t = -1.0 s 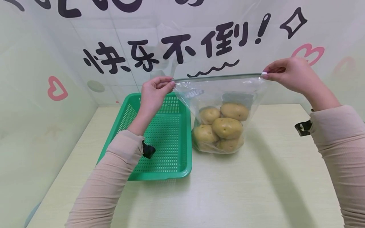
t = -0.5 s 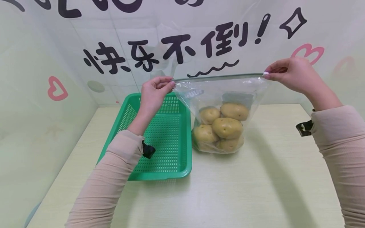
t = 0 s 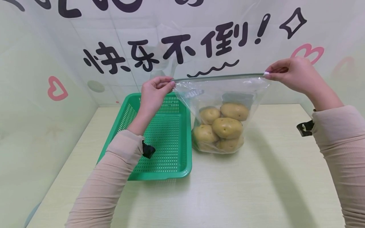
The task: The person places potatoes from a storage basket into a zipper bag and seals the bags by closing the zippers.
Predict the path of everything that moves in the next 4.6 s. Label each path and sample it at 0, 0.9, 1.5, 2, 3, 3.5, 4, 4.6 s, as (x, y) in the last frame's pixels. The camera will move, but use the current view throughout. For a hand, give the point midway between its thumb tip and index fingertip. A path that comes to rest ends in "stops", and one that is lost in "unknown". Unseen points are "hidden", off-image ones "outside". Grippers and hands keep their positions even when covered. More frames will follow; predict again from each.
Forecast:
clear zipper bag of potatoes: (221, 115) (220, 117) (222, 114) (223, 117) (228, 126) stops
left hand: (169, 81) (169, 83) (172, 79) (174, 81) (178, 79) (178, 79) (179, 85) (181, 90)
right hand: (260, 75) (258, 78) (266, 74) (275, 79) (269, 75) (262, 74) (254, 79) (248, 89)

